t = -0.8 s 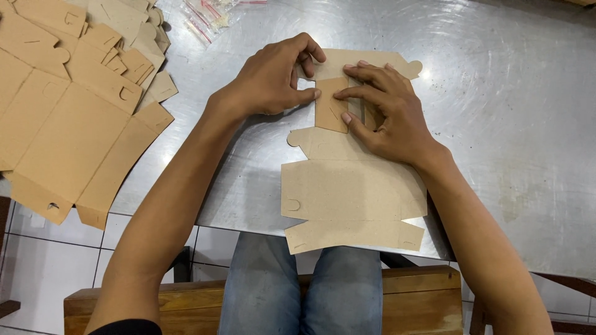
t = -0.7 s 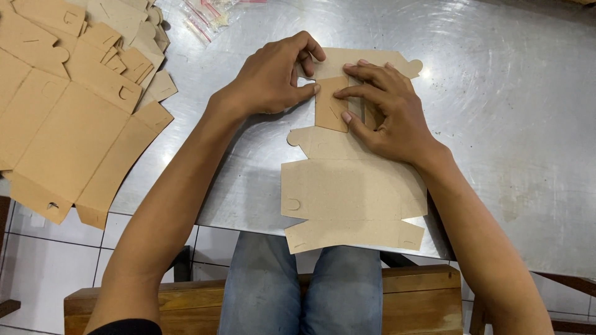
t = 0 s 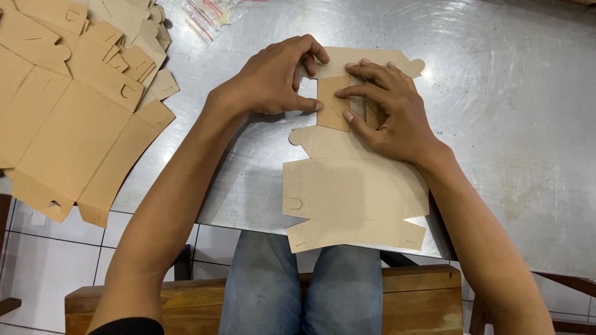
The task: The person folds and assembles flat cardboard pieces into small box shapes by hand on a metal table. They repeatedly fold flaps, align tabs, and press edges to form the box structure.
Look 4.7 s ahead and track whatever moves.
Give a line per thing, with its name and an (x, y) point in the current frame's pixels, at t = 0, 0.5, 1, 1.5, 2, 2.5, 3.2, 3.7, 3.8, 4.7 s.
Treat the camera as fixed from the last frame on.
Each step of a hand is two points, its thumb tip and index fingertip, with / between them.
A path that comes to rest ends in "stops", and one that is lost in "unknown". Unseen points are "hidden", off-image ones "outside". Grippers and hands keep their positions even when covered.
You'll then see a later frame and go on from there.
left hand: (319, 113)/(323, 68) (319, 115)/(323, 69) (317, 122)/(325, 69) (319, 109)/(324, 67) (320, 87)/(321, 64) (318, 126)/(326, 66) (318, 88)/(321, 63) (321, 95)/(321, 64) (322, 106)/(322, 65) (321, 105)/(323, 63)

